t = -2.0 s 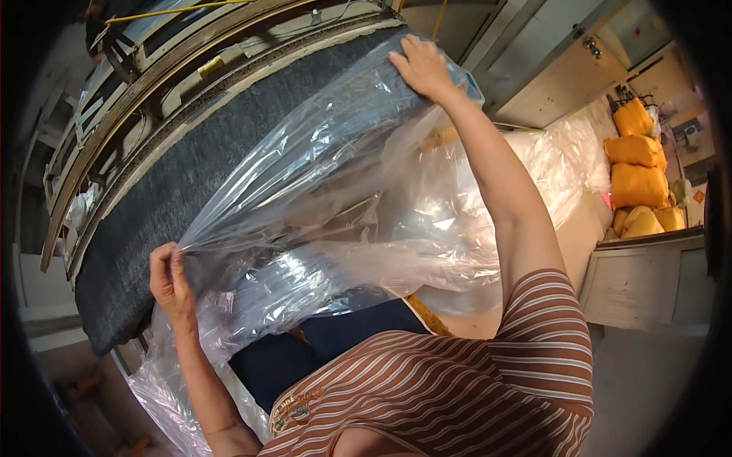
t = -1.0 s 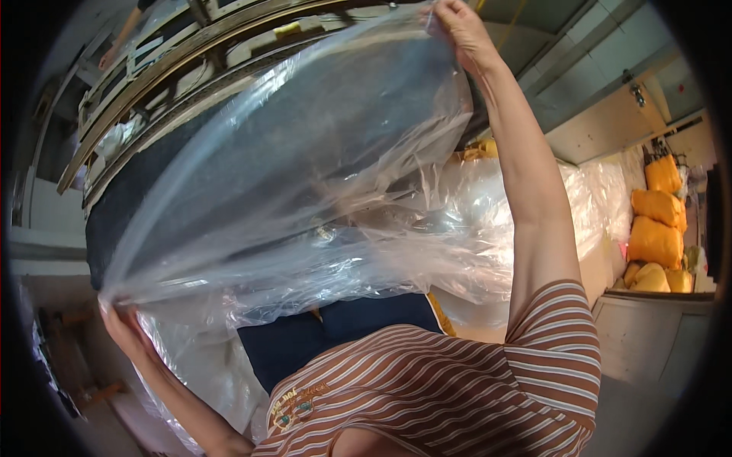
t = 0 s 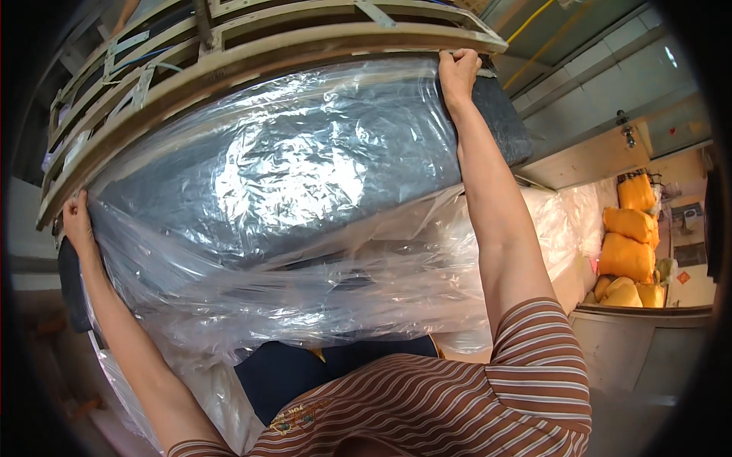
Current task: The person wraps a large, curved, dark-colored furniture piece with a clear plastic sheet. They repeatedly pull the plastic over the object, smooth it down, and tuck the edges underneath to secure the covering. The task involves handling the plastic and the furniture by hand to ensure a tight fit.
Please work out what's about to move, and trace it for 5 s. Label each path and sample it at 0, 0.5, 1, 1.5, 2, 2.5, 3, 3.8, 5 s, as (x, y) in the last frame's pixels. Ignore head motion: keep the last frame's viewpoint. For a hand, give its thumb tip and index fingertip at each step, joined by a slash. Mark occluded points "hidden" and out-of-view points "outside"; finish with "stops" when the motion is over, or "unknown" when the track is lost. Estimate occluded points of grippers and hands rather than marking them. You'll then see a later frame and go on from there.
large clear plastic sheet: (297, 211) (300, 205) (295, 255) (242, 277) (233, 260) (197, 334) (240, 335) (297, 385) (362, 337)
left hand: (85, 188)/(84, 199) (69, 214)/(71, 209) (181, 175)/(174, 162) (219, 273)/(202, 259) (189, 326)/(179, 325) (197, 404)/(185, 387) (325, 392)/(316, 377) (273, 385)/(258, 381) (383, 339)/(397, 327)
right hand: (443, 53)/(459, 56) (434, 71)/(440, 77) (523, 133)/(529, 128) (341, 193)/(317, 157) (330, 127)/(313, 110) (250, 330)/(251, 318) (341, 312)/(306, 230) (326, 399)/(319, 394) (527, 304)/(543, 323)

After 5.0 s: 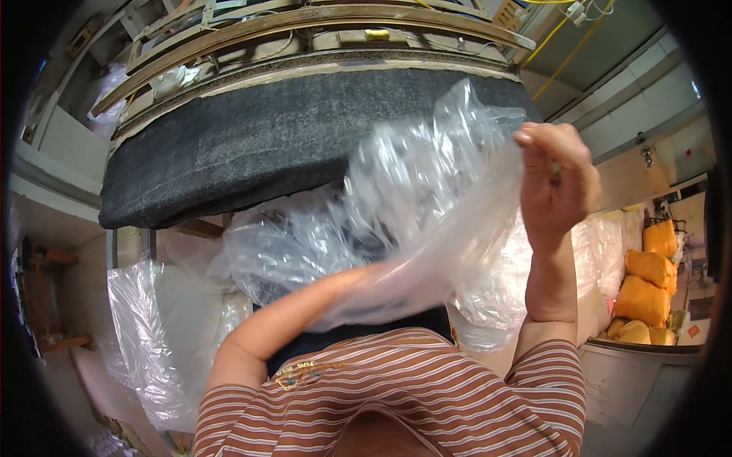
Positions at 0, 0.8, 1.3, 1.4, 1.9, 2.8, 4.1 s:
large clear plastic sheet: (400, 217) (355, 148) (356, 140) (357, 142) (354, 137) (385, 196) (333, 205)
left hand: (410, 260)/(424, 256) (294, 61)/(291, 65) (302, 57)/(288, 69) (302, 57)/(288, 69) (288, 61)/(287, 69) (401, 112)/(403, 106) (121, 126)/(119, 105)
right hand: (519, 132)/(530, 133) (399, 51)/(403, 52) (418, 50)/(432, 51) (427, 48)/(439, 51) (400, 61)/(407, 69) (425, 179)/(401, 156) (422, 272)/(419, 272)

